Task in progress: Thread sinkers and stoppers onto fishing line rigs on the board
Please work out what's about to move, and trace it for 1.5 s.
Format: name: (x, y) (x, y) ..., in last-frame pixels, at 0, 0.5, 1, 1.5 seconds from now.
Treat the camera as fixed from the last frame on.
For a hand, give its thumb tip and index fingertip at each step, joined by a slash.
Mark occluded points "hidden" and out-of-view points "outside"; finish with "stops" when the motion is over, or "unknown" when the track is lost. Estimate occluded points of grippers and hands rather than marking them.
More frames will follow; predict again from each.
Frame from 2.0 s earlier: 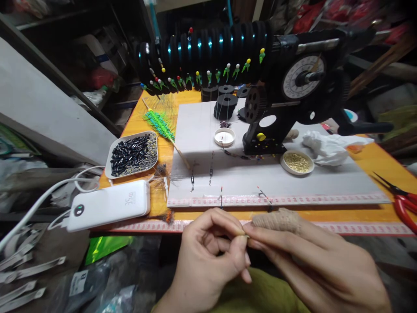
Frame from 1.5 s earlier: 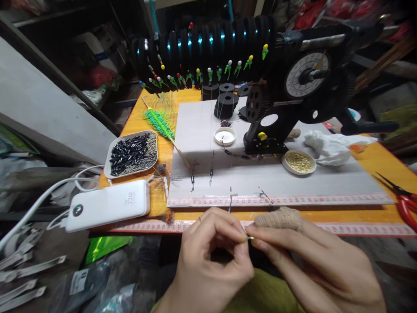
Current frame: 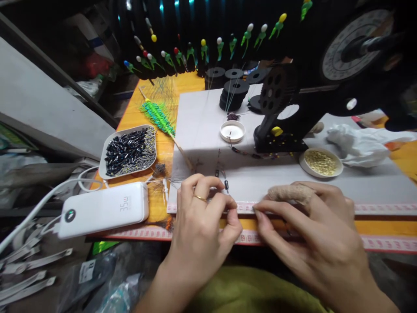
fishing line rig with black sinker: (245, 210) (248, 208) (256, 208) (256, 208)
right hand: (261, 206)/(259, 208) (267, 207)/(263, 210) (281, 208)/(278, 211) (279, 209)/(276, 211)

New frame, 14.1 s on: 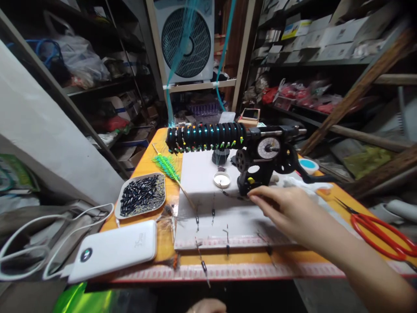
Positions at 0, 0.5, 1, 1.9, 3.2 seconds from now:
fishing line rig with black sinker and stoppers: hidden hidden (244, 198) (274, 186) (254, 205)
right hand: (255, 195)/(248, 196) (242, 197)/(238, 195) (246, 198)/(244, 200) (279, 185)/(278, 191) (262, 211)/(260, 209)

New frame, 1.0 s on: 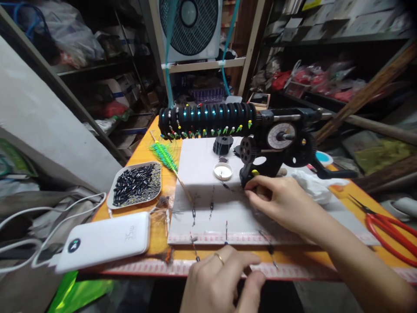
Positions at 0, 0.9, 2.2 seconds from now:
fishing line rig with black sinker and stoppers: (246, 192) (283, 180) (257, 200)
right hand: (249, 192)/(246, 195) (290, 180)/(287, 186) (266, 208)/(264, 204)

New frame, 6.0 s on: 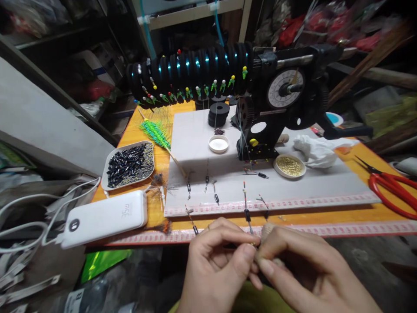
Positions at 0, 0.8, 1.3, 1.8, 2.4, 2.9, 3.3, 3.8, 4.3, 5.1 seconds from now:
fishing line rig with black sinker and stoppers: (248, 219) (256, 214) (243, 207) (283, 241) (282, 235) (257, 225) (263, 215) (264, 214) (270, 220) (260, 215)
left hand: (259, 246)/(264, 247) (277, 265)/(262, 235) (241, 229)/(248, 244) (271, 240)/(290, 209) (266, 237)/(280, 234) (246, 229)/(256, 237) (240, 219)/(248, 225) (257, 221)/(269, 226) (267, 223)/(275, 230) (254, 219)/(257, 227)
right hand: (256, 255)/(265, 283) (258, 237)/(261, 252) (266, 244)/(265, 235) (301, 253)/(297, 247) (289, 236)/(289, 239) (307, 248)/(269, 225) (295, 233)/(283, 222) (278, 231)/(262, 222) (291, 223)/(271, 218) (273, 228)/(263, 232)

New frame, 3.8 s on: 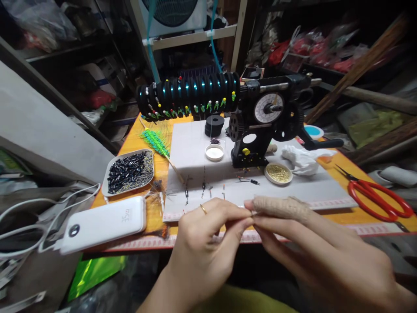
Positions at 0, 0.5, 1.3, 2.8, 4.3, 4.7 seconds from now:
fishing line rig with black sinker and stoppers: (253, 216) (257, 220) (249, 215) (240, 215) (244, 223) (244, 221)
left hand: (247, 221)/(257, 225) (254, 222)/(260, 227) (244, 219)/(247, 226) (242, 215)/(235, 218) (245, 229)/(240, 228) (246, 228)/(237, 228)
right hand: (266, 231)/(252, 223) (276, 223)/(258, 218) (261, 227)/(251, 230) (253, 216)/(243, 215) (254, 224)/(249, 227) (250, 220)/(246, 225)

